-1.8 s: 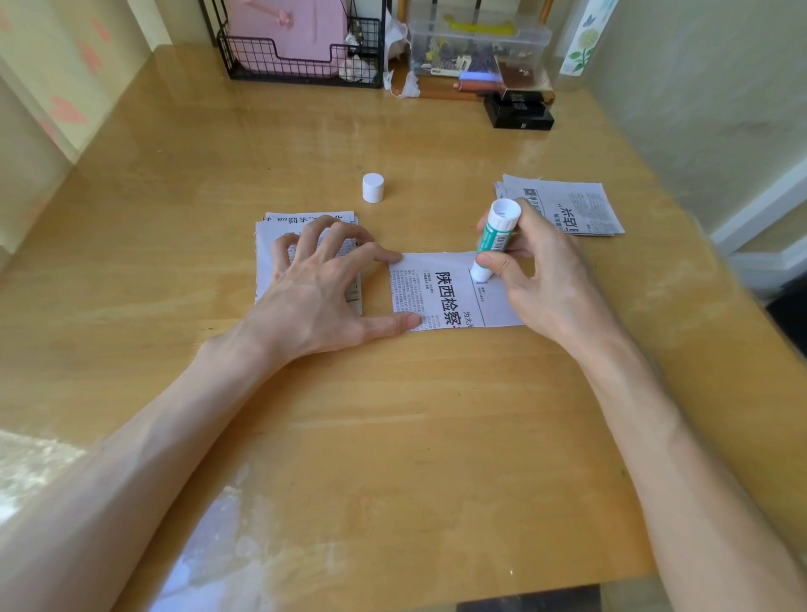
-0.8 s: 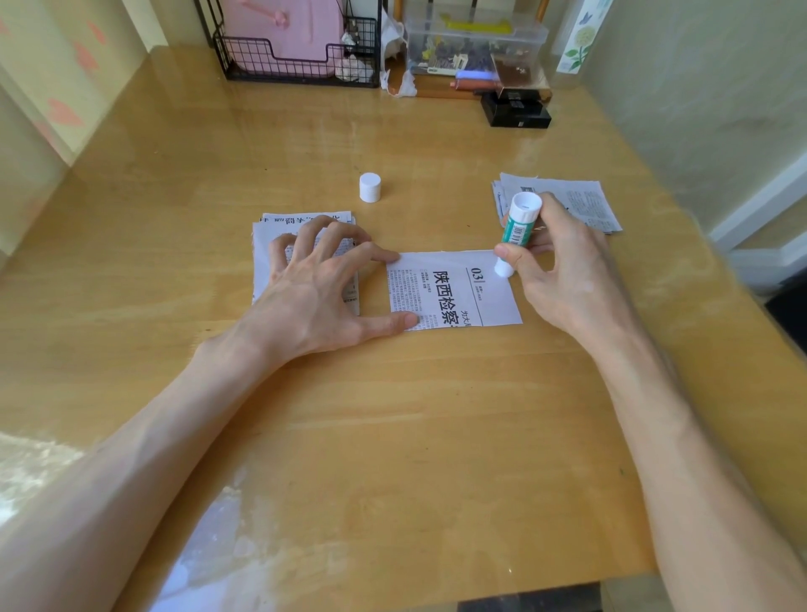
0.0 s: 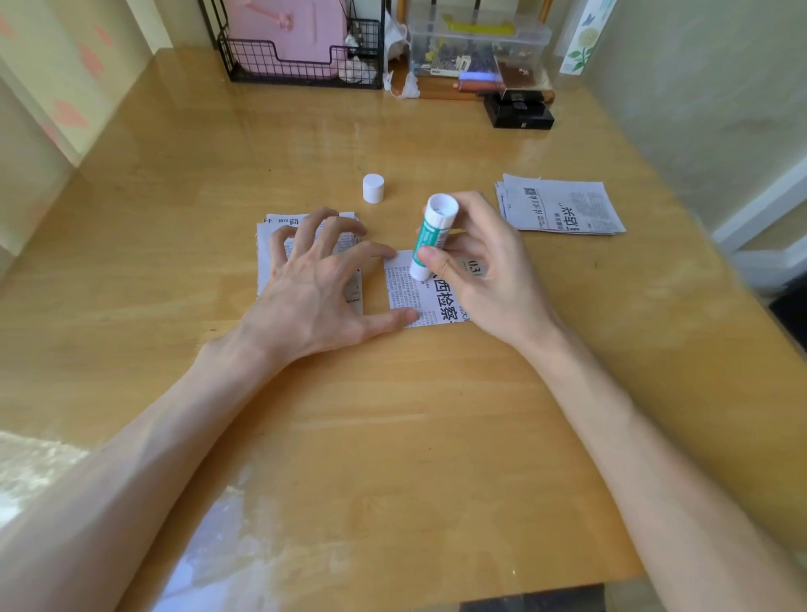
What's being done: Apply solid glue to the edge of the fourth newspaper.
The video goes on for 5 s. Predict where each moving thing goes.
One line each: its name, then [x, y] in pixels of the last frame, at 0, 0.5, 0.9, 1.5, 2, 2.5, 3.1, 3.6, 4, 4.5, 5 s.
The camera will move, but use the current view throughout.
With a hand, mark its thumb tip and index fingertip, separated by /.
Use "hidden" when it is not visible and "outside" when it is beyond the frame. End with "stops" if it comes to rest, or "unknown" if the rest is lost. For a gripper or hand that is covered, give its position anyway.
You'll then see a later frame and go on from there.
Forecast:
green and white glue stick: [431, 237] [423, 240] [435, 242] [459, 239] [476, 237] [488, 238] [503, 234] [555, 197] [440, 234] [431, 247] [455, 244]
right hand: [422, 247]/[433, 221] [410, 252]/[440, 246] [423, 258]/[444, 246] [445, 252]/[469, 240] [458, 250]/[480, 238] [476, 253]/[484, 235] [481, 245]/[505, 232] [534, 204]/[549, 195] [433, 248]/[443, 228] [420, 259]/[434, 248] [440, 257]/[459, 247]

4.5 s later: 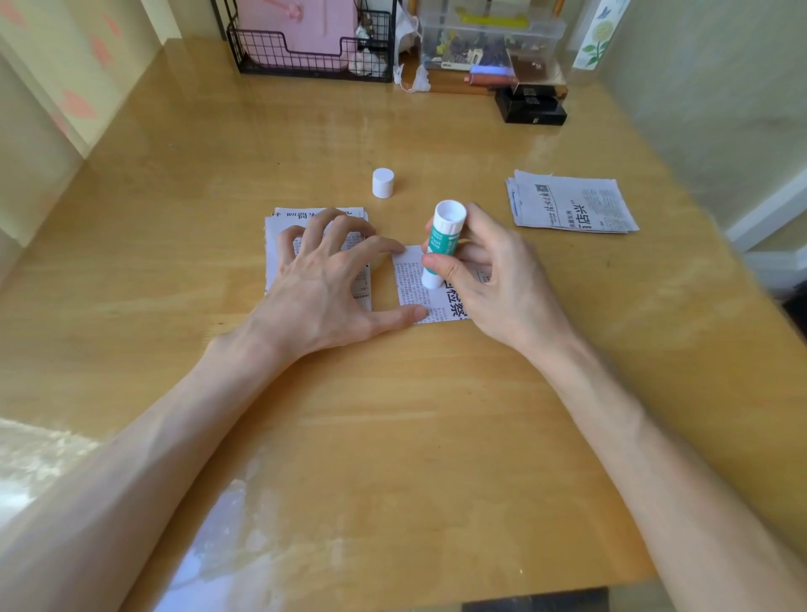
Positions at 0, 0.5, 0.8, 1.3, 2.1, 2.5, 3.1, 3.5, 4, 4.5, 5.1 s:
green and white glue stick: [441, 244] [466, 241] [479, 240] [490, 238] [520, 237] [550, 226] [448, 243] [442, 246] [440, 251] [451, 253] [460, 250]
right hand: [430, 255]/[445, 244] [451, 254]/[470, 243] [463, 253]/[484, 241] [469, 251]/[494, 242] [507, 251]/[515, 237] [536, 238]/[538, 219] [444, 255]/[442, 223] [434, 257]/[445, 243] [422, 262]/[451, 255] [452, 267]/[435, 239] [446, 263]/[462, 251]

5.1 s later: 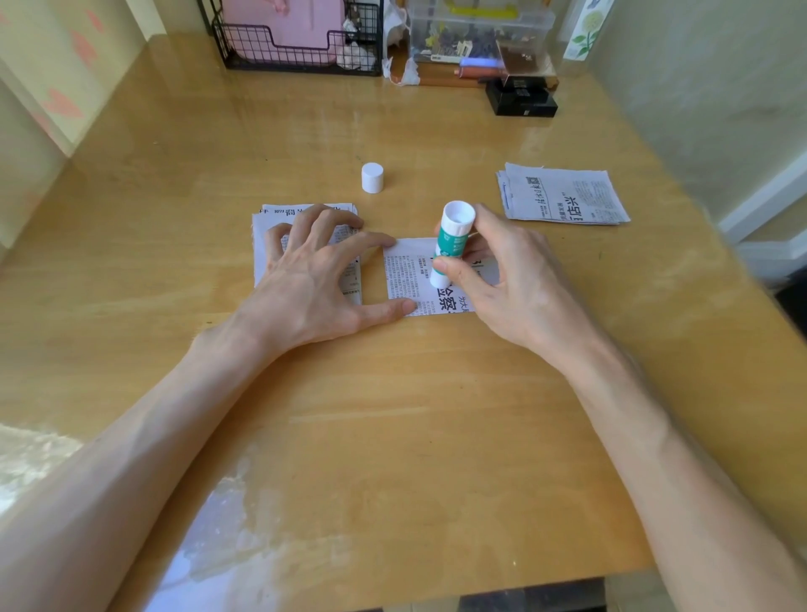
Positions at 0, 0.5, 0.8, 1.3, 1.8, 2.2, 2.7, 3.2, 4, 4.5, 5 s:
green and white glue stick: [450, 244] [462, 239] [467, 239] [479, 241] [487, 240] [504, 237] [559, 209] [458, 240] [449, 250] [468, 248] [486, 250]
right hand: [437, 257]/[453, 245] [444, 249]/[468, 243] [451, 251]/[472, 243] [467, 256]/[471, 243] [473, 250]/[489, 245] [487, 246]/[509, 239] [538, 220]/[553, 216] [449, 260]/[460, 236] [443, 262]/[455, 252] [458, 259]/[473, 249] [476, 260]/[489, 249]

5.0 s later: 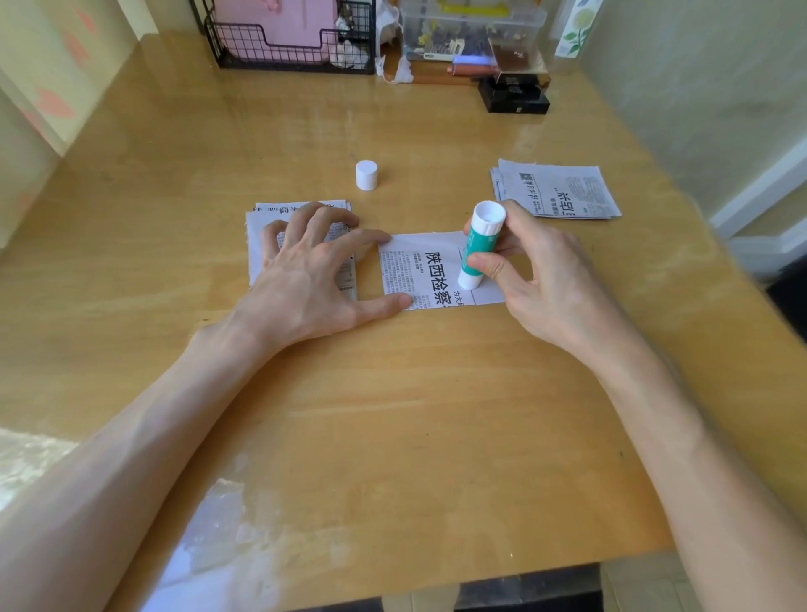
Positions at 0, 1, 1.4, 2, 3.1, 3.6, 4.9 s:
green and white glue stick: [479, 245] [518, 240] [439, 245] [390, 242] [407, 264] [397, 240] [452, 223]
left hand: [407, 297]/[385, 237] [408, 298]/[386, 237] [406, 298]/[385, 239] [350, 267]/[375, 241] [358, 269]/[382, 238] [351, 265]/[380, 235] [376, 269]/[386, 237]
right hand: [470, 255]/[482, 244] [516, 251]/[527, 244] [435, 255]/[432, 225] [370, 257]/[395, 237] [397, 280]/[405, 267] [392, 253]/[397, 241] [444, 227]/[444, 222]

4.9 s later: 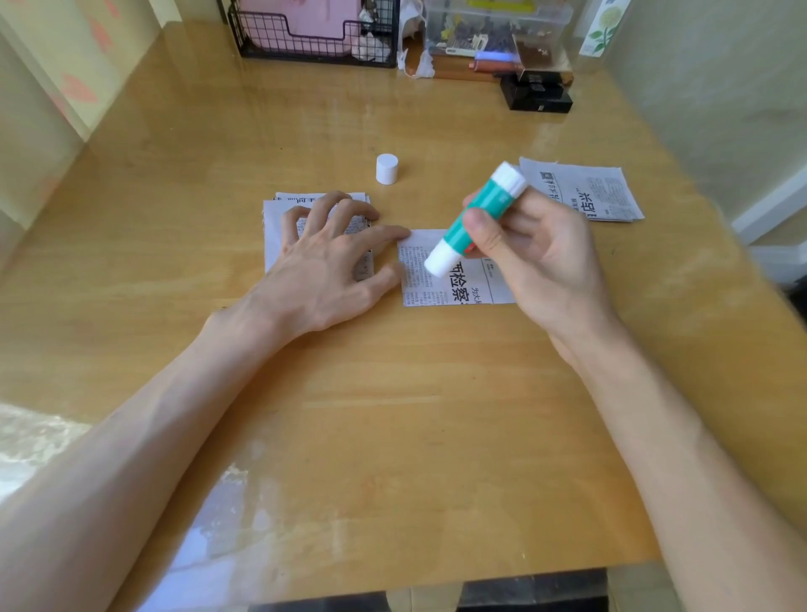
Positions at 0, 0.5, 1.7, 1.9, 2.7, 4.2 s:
green and white glue stick: [475, 220] [451, 242] [448, 237] [438, 244] [481, 249] [598, 199]
left hand: [395, 263]/[405, 232] [406, 269]/[405, 230] [405, 279]/[405, 233] stops
right hand: [467, 223]/[467, 218] [437, 247]/[450, 243] [435, 238]/[451, 235] [427, 247]/[444, 246] [476, 261]/[478, 249] [591, 192]/[594, 192]

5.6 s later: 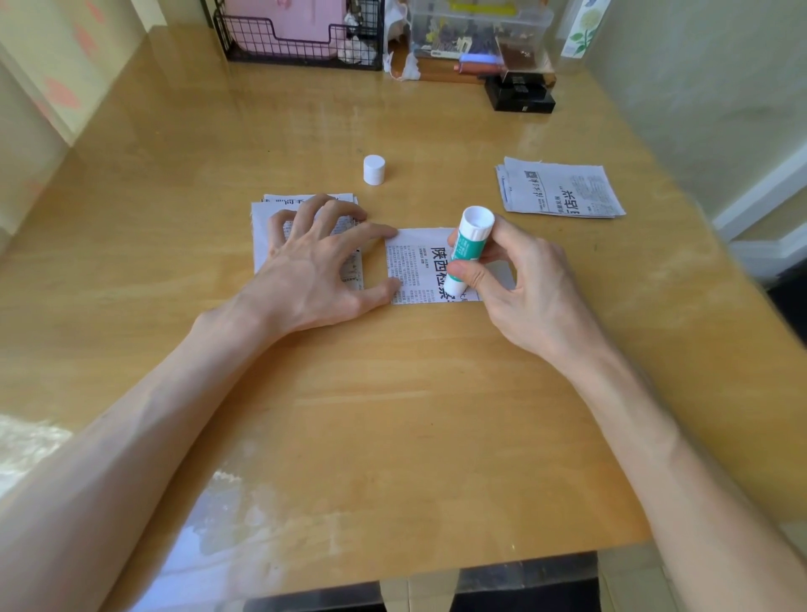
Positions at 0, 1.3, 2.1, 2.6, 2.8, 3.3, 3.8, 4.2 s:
green and white glue stick: [467, 250] [567, 205] [443, 254] [445, 259] [451, 260] [482, 258] [514, 259] [535, 256]
right hand: [452, 260]/[463, 249] [551, 202]/[549, 195] [426, 262]/[445, 249] [442, 267]/[447, 259] [451, 268]/[457, 261] [479, 266]/[485, 255] [509, 269]/[516, 259] [534, 269]/[536, 258]

